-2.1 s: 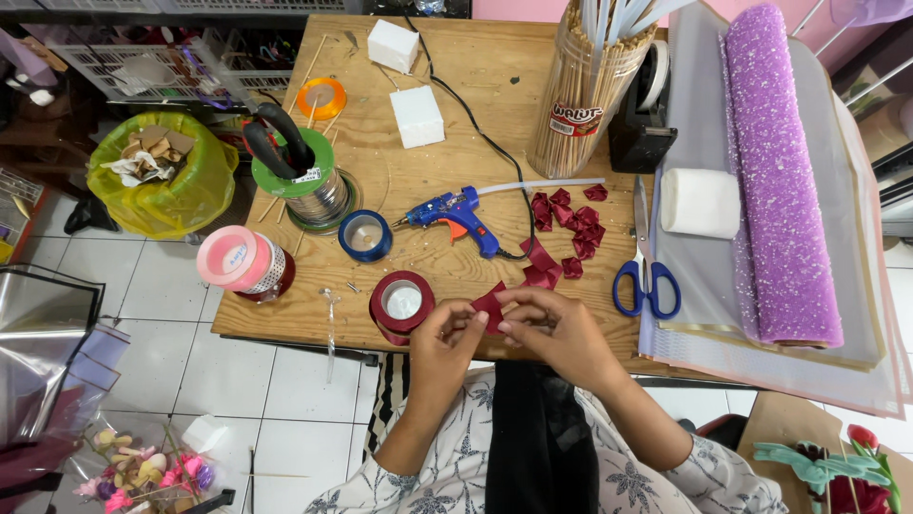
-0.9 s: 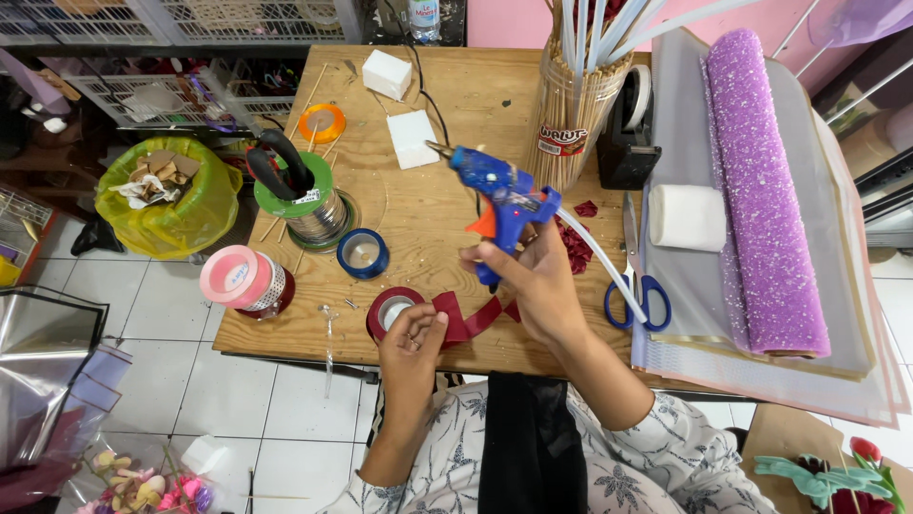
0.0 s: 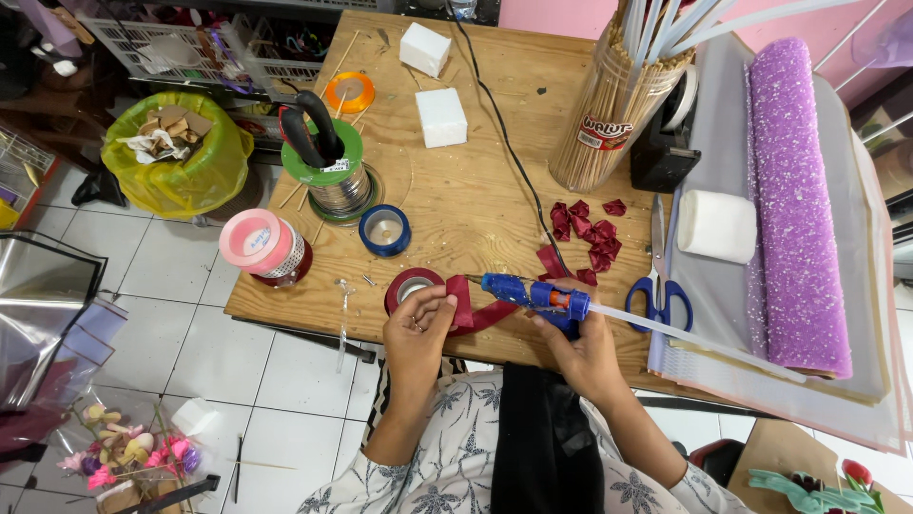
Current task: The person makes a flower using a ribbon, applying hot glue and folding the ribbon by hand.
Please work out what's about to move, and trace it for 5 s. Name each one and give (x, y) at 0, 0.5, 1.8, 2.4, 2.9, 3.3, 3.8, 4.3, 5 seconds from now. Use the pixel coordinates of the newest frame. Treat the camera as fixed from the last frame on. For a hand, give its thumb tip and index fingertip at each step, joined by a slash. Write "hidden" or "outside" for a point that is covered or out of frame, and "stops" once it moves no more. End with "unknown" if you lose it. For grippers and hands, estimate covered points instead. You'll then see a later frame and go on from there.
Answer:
blue hot glue gun: (539, 297) (536, 299) (545, 311) (542, 313) (538, 322) (535, 320) (482, 209) (489, 217) (489, 217)
small red ribbon piece: (459, 301) (459, 301) (444, 281) (452, 283) (456, 276) (455, 280) (482, 301) (513, 316) (516, 325)
left hand: (453, 298)/(446, 288) (453, 300)/(447, 291) (439, 288)/(430, 274) (444, 292)/(434, 278) (451, 285)/(439, 272) (451, 290)/(438, 274) (476, 309)/(471, 298) (506, 323)/(503, 308) (510, 332)/(511, 312)
right hand: (533, 320)/(553, 283) (532, 323)/(552, 288) (541, 330)/(559, 294) (541, 333)/(555, 297) (538, 341)/(551, 307) (536, 337)/(546, 303) (492, 250)/(505, 211) (527, 316)/(523, 299) (536, 323)/(526, 320)

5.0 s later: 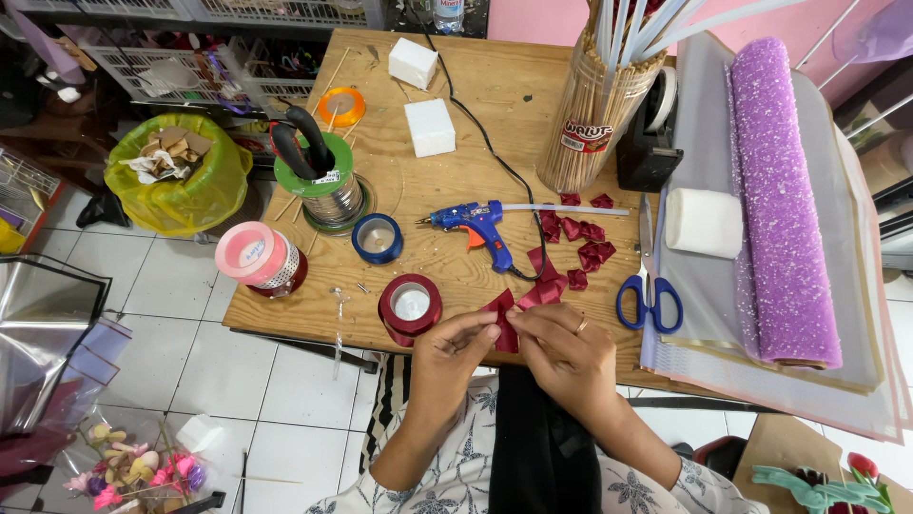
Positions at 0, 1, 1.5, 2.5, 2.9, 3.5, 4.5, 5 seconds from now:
small red ribbon piece: (504, 326) (515, 346) (519, 349) (511, 355) (519, 355) (515, 359) (515, 350) (522, 352)
left hand: (498, 332)/(499, 313) (512, 344)/(515, 328) (515, 347)/(518, 335) (510, 346)/(509, 342) (515, 355)/(519, 345) (508, 354)/(516, 343) (511, 347)/(512, 334) (519, 352)/(520, 340)
right hand: (522, 322)/(511, 319) (524, 338)/(523, 325) (528, 336)/(526, 333) (522, 347)/(515, 337) (522, 344)/(519, 346) (523, 343)/(521, 345) (523, 362)/(527, 355) (524, 358)/(532, 354)

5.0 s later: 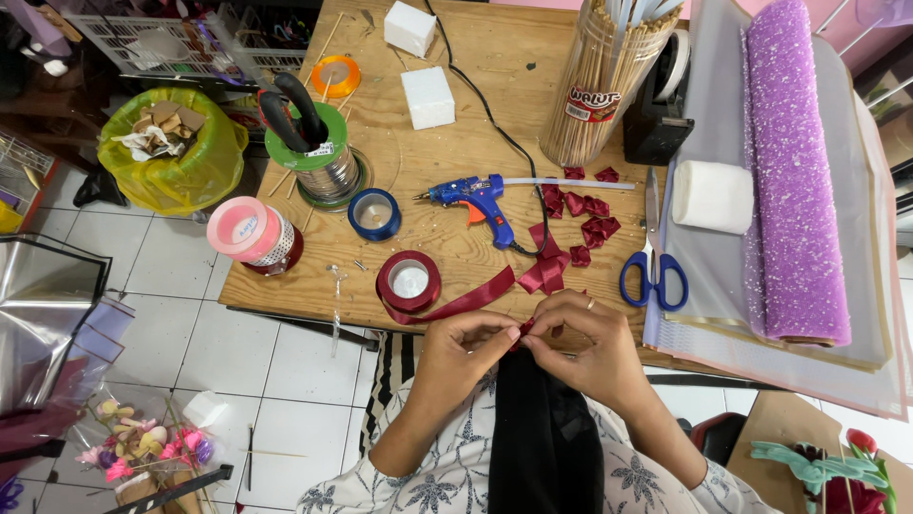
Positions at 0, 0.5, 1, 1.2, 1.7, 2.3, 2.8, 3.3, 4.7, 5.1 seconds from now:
left hand: (521, 332)/(522, 320) (503, 315)/(505, 308) (508, 320)/(510, 310) (520, 325)/(521, 312) (529, 335)/(522, 313) (530, 341)/(503, 292) (529, 336)/(499, 292) (526, 333)/(500, 293) (484, 309)/(493, 299) (491, 309)/(500, 303)
right hand: (525, 339)/(533, 335) (525, 334)/(525, 329) (520, 332)/(524, 327) (525, 330)/(530, 326) (524, 330)/(550, 332) (532, 326)/(540, 285) (556, 293)/(552, 266) (540, 319)/(537, 263) (679, 189)/(637, 181) (749, 220)/(738, 234)

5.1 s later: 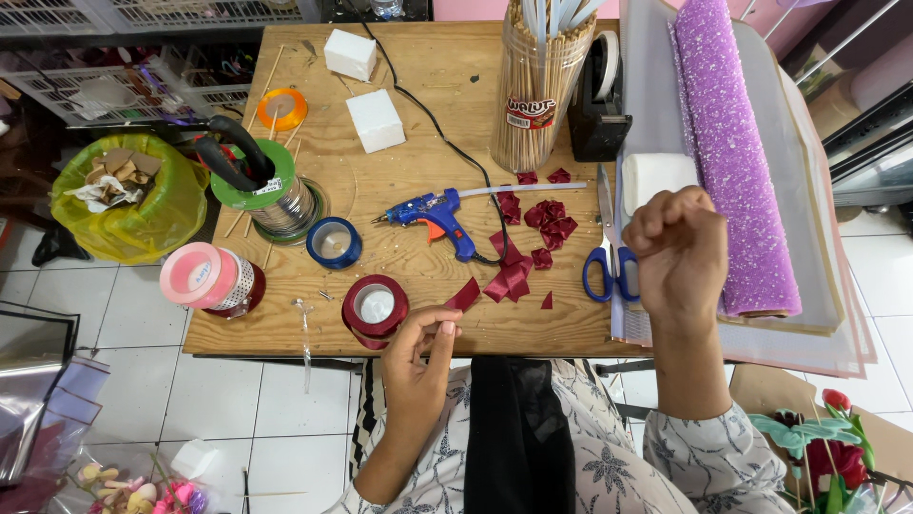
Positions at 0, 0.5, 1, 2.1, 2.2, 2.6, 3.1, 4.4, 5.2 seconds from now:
blue hot glue gun: (432, 213) (432, 213) (432, 213) (432, 213) (432, 213) (432, 213) (432, 213) (489, 245) (494, 279)
small red ribbon piece: (506, 280) (506, 280) (506, 280) (507, 278) (509, 278) (502, 286) (453, 326) (418, 310) (412, 309)
left hand: (450, 325)/(459, 318) (471, 330)/(479, 322) (463, 322)/(473, 318) (463, 319)/(484, 313) (480, 333)/(493, 306) (485, 340)/(502, 305) (449, 324)/(437, 318) (412, 312)/(377, 298) (408, 309)/(367, 296)
right hand: (683, 209)/(675, 224) (582, 253)/(570, 249) (587, 255)/(583, 283) (534, 273)/(525, 269) (537, 278)/(525, 275) (513, 295)/(524, 289) (472, 344)/(458, 334) (500, 280)/(517, 233) (507, 299)/(518, 261)

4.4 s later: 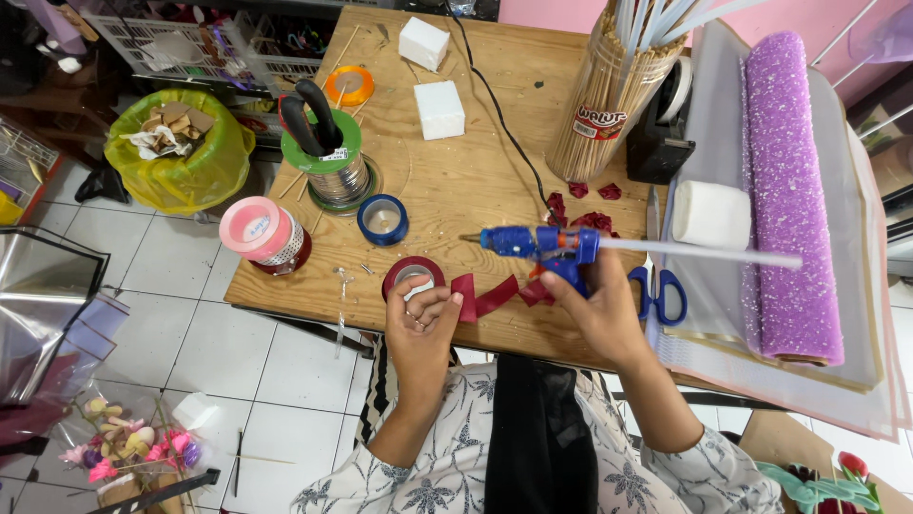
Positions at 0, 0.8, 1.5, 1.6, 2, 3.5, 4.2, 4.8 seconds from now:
blue hot glue gun: (542, 246) (543, 279) (544, 298) (544, 297) (543, 298) (561, 295) (549, 305) (515, 222)
small red ribbon piece: (464, 297) (459, 294) (448, 286) (447, 286) (450, 289) (473, 301) (481, 308) (484, 309)
left hand: (458, 298)/(425, 279) (455, 294)/(416, 275) (441, 290)/(403, 277) (441, 291)/(403, 279) (444, 293)/(407, 279) (468, 298)/(430, 276) (473, 307)/(433, 272) (474, 309)/(442, 274)
right hand: (547, 281)/(571, 238) (552, 301)/(569, 265) (549, 321)/(566, 283) (551, 321)/(568, 284) (551, 321)/(565, 283) (566, 318)/(587, 283) (553, 325)/(570, 289) (514, 254)/(525, 223)

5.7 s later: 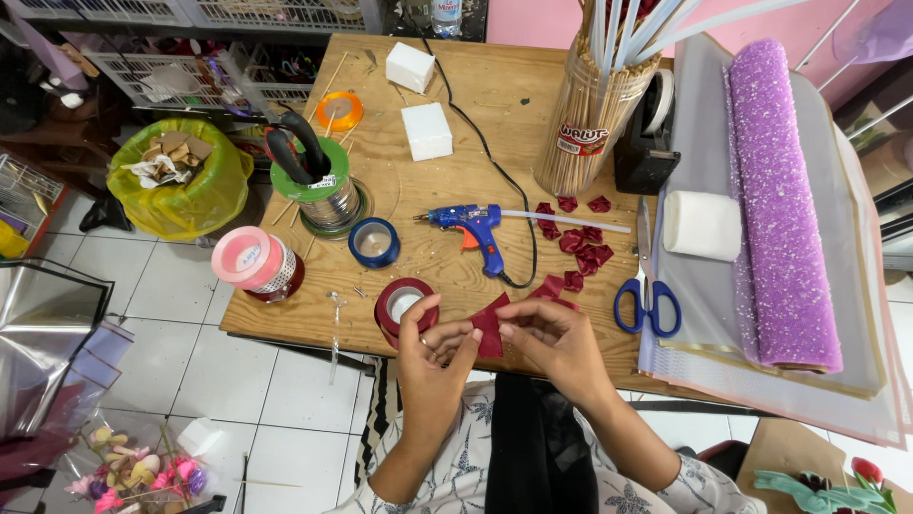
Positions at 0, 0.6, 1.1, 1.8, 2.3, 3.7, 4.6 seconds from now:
small red ribbon piece: (486, 333) (494, 344) (489, 349) (505, 354) stops
left hand: (478, 335)/(443, 296) (488, 342)/(444, 287) (485, 343)/(436, 284) (498, 349)/(455, 283) (497, 349)/(463, 290) (496, 354)/(456, 290) (494, 358)/(461, 288)
right hand: (501, 331)/(498, 315) (508, 334)/(502, 333) (502, 340)/(493, 335) (510, 344)/(511, 329) (508, 348)/(509, 340) (509, 349)/(512, 320) (508, 342)/(504, 341)

